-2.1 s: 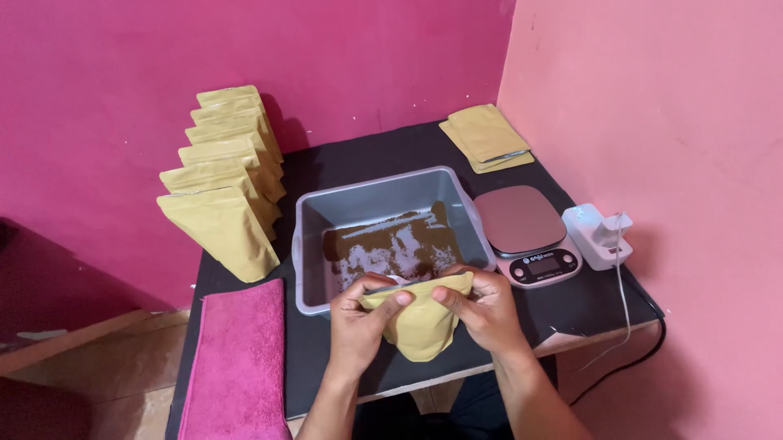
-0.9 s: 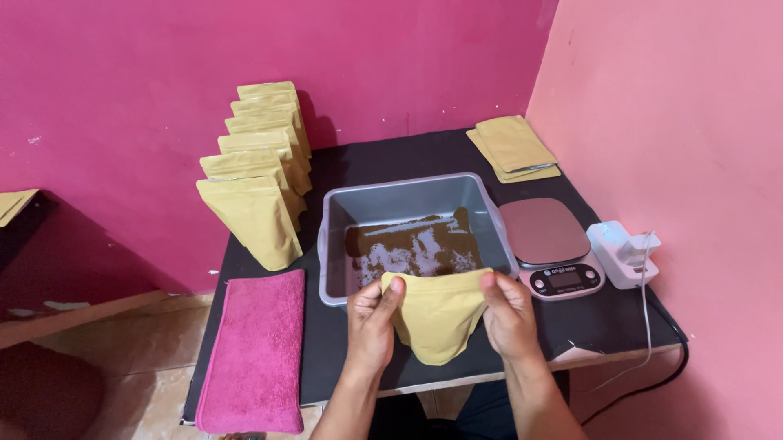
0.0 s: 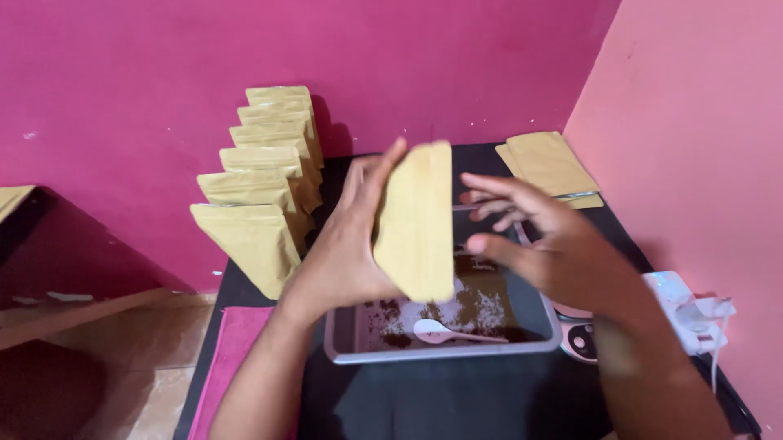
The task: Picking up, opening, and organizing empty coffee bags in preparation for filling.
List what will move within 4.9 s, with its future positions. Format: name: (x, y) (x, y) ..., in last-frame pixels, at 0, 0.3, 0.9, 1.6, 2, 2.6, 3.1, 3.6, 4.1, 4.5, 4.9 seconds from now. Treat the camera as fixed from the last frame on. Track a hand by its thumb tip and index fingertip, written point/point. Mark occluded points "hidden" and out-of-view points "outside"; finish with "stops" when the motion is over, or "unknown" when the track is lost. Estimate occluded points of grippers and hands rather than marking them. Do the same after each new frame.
yellow kraft coffee pouch: (416, 222) (412, 244) (416, 248) (418, 253) (424, 259) (433, 250) (433, 278) (442, 261) (444, 255) (431, 253) (382, 240)
left hand: (436, 285)/(395, 141) (427, 265)/(409, 185) (420, 279)/(429, 206) (430, 278)/(444, 221) (435, 270)/(452, 230) (432, 350)/(429, 198) (417, 247)/(402, 273) (421, 257)/(406, 269) (427, 302)/(433, 205) (400, 277)/(428, 216) (401, 244)/(427, 228)
right hand: (471, 256)/(463, 182) (452, 259)/(439, 243) (445, 243)/(437, 245) (442, 244)/(445, 262) (439, 251)/(446, 260) (443, 237)/(452, 251) (443, 253)/(457, 265) (452, 256)/(460, 265) (464, 232)/(452, 238) (514, 229)/(511, 217) (526, 240)/(519, 215)

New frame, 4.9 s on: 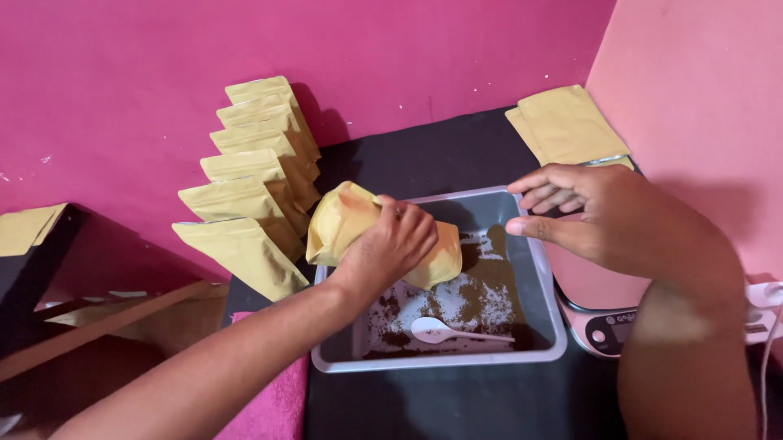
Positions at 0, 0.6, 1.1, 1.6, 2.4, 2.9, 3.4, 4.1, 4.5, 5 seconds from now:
yellow kraft coffee pouch: (373, 235) (361, 223) (389, 216) (407, 222) (425, 212) (382, 186) (358, 191) (332, 190) (335, 198) (341, 204)
white plastic spoon: (448, 332) (448, 332) (448, 332) (448, 332) (448, 332) (448, 332) (447, 345) (453, 256) (499, 253) (583, 245)
left hand: (394, 237)/(420, 218) (396, 254)/(420, 217) (363, 228)/(457, 223) (361, 245)/(469, 253) (366, 215)/(364, 213) (346, 213)/(348, 208) (326, 216)/(325, 216) (297, 212)/(293, 211) (292, 214)/(285, 211) (295, 217)/(285, 218)
right hand: (515, 232)/(511, 201) (473, 260)/(465, 209) (479, 212)/(439, 155) (456, 197)/(445, 183) (497, 199)/(501, 186) (516, 213)/(530, 166) (520, 342)/(524, 346) (524, 270)/(516, 268) (575, 271)/(566, 266) (657, 286)/(642, 280)

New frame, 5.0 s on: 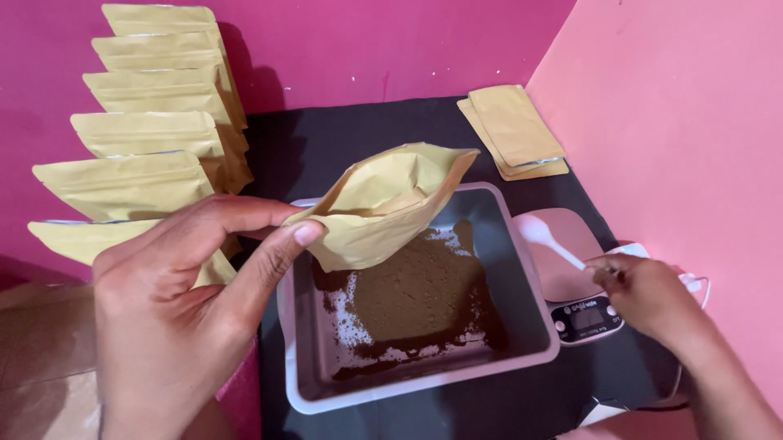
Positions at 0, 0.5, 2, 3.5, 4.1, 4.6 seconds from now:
yellow kraft coffee pouch: (382, 208) (384, 210) (420, 244) (522, 131) (525, 124) (525, 124)
yellow kraft coffee pouch: (92, 240) (92, 240) (92, 240) (92, 240) (170, 276) (244, 184)
white plastic spoon: (551, 242) (559, 229) (447, 383) stops
left hand: (311, 226)/(293, 226) (315, 226)/(298, 217) (371, 206)/(367, 215) (145, 248)/(24, 191) (96, 247)/(94, 226) (165, 210)/(135, 219)
right hand: (601, 277)/(586, 271) (598, 268)/(589, 266) (464, 198)/(470, 203) (533, 180)/(529, 172) (550, 159)/(553, 128) (489, 289)/(497, 169)

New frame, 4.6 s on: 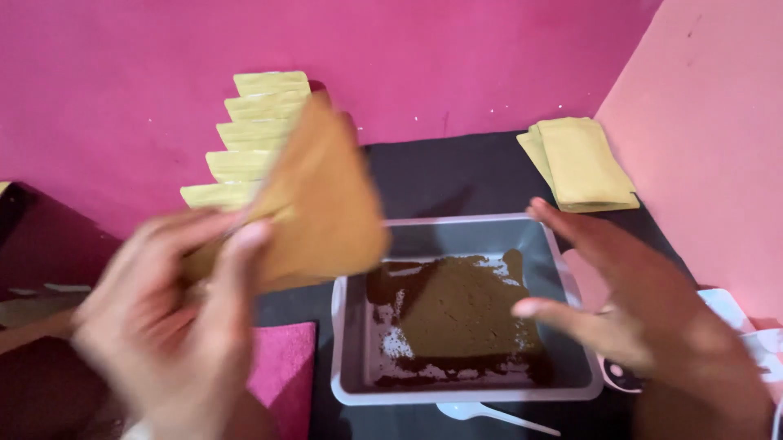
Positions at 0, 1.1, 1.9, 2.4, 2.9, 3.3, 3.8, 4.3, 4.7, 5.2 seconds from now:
yellow kraft coffee pouch: (312, 202) (519, 210) (476, 318) (525, 310) (476, 254) (496, 289) (466, 262) (391, 247) (413, 225) (424, 221)
left hand: (261, 216)/(244, 220) (508, 209)/(515, 199) (537, 270)/(491, 278) (536, 262)/(522, 279) (440, 198)/(428, 216) (486, 364)/(498, 235) (423, 307)/(442, 220) (443, 264)/(461, 244) (465, 276)/(479, 256) (462, 290)/(503, 263)
right hand: (525, 315)/(540, 201) (496, 288)/(563, 142) (534, 273)/(535, 227) (545, 253)/(555, 261) (545, 264)/(528, 270) (547, 257)/(545, 251) (553, 270)/(522, 265) (545, 273)/(530, 237) (514, 298)/(507, 235) (520, 310)/(508, 240)

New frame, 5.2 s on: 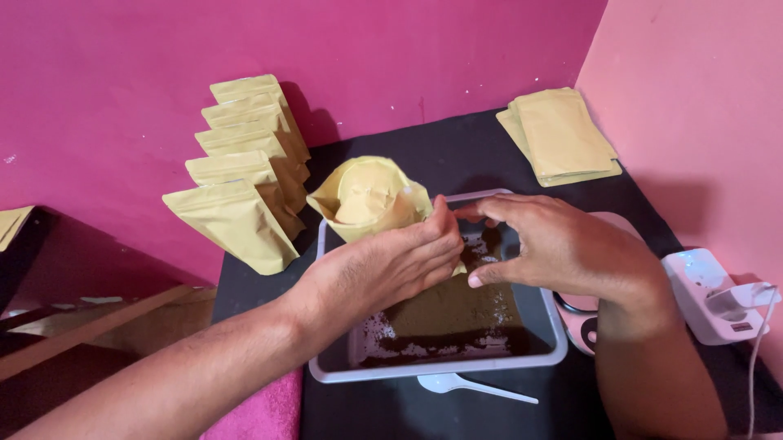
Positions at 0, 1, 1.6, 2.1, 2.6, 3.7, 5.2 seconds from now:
yellow kraft coffee pouch: (373, 208) (416, 172) (418, 202) (387, 190) (399, 204) (350, 176) (539, 125)
left hand: (409, 269)/(449, 239) (343, 186)/(450, 267) (439, 243)/(388, 143) (437, 240)/(342, 126) (417, 228)/(372, 188) (373, 239)/(362, 196) (278, 200)/(165, 194)
right hand: (471, 283)/(461, 217) (441, 264)/(408, 167) (426, 292)/(429, 277) (422, 282)/(420, 177) (434, 220)/(430, 162) (470, 229)/(461, 232) (621, 99)/(659, 59)

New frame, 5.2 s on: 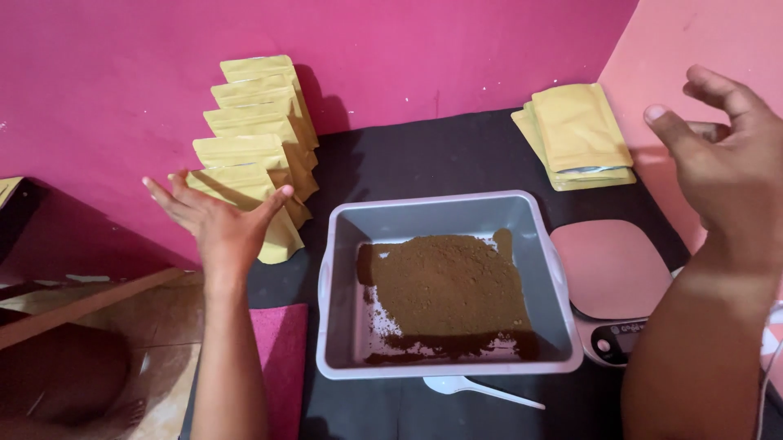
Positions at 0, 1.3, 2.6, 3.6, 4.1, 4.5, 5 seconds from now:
yellow kraft coffee pouch: (251, 202) (408, 295) (440, 305) (464, 264) (420, 247) (361, 240) (387, 219)
left hand: (290, 189)/(172, 175) (449, 323)/(397, 251) (452, 319)/(403, 323) (459, 327)/(425, 189) (404, 295)/(420, 211) (404, 266)/(446, 233) (434, 264)/(469, 224)
right hand: (657, 108)/(698, 70) (451, 312)/(439, 305) (438, 322)/(463, 327) (524, 256)/(531, 293) (552, 197)/(547, 181) (494, 240)/(487, 200) (480, 269)/(492, 266)

